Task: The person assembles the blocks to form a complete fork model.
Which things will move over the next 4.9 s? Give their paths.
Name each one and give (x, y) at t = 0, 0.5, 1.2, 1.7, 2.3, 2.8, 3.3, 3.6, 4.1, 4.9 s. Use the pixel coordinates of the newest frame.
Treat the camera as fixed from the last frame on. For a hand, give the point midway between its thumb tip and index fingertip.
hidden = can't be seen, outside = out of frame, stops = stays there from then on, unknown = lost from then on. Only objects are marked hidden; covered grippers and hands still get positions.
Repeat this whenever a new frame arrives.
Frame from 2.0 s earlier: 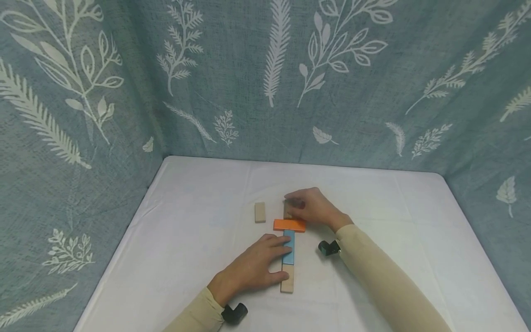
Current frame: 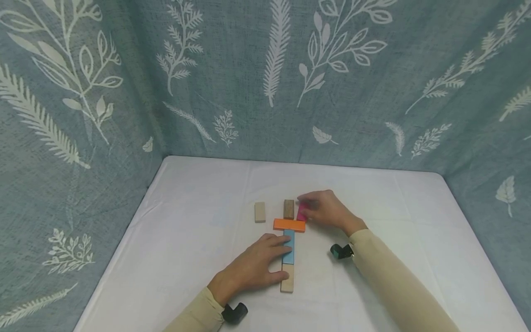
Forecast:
right hand: (288, 206) (289, 205) (289, 207) (288, 206) (290, 219) (289, 225) (283, 241) (282, 244) (280, 249) (280, 249)

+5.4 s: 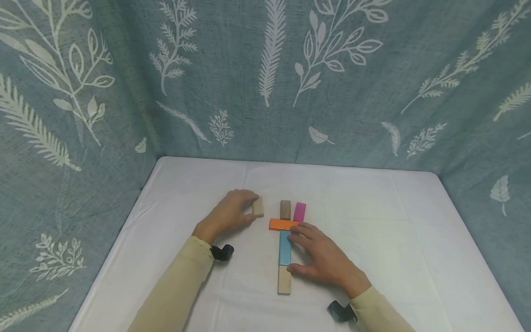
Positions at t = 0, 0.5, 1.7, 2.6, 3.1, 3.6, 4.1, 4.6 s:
light wooden short block: (258, 207) (272, 204) (273, 210) stops
left hand: (247, 206) (260, 203) (260, 209) (260, 209) (260, 209) (260, 209) (259, 212) (266, 241)

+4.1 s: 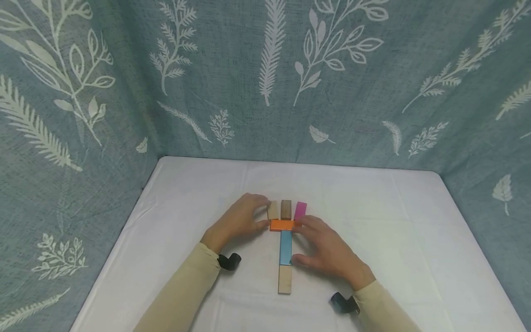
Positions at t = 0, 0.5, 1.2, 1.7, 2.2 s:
left hand: (260, 212) (267, 241) (275, 265) stops
right hand: (281, 242) (287, 214) (276, 204) stops

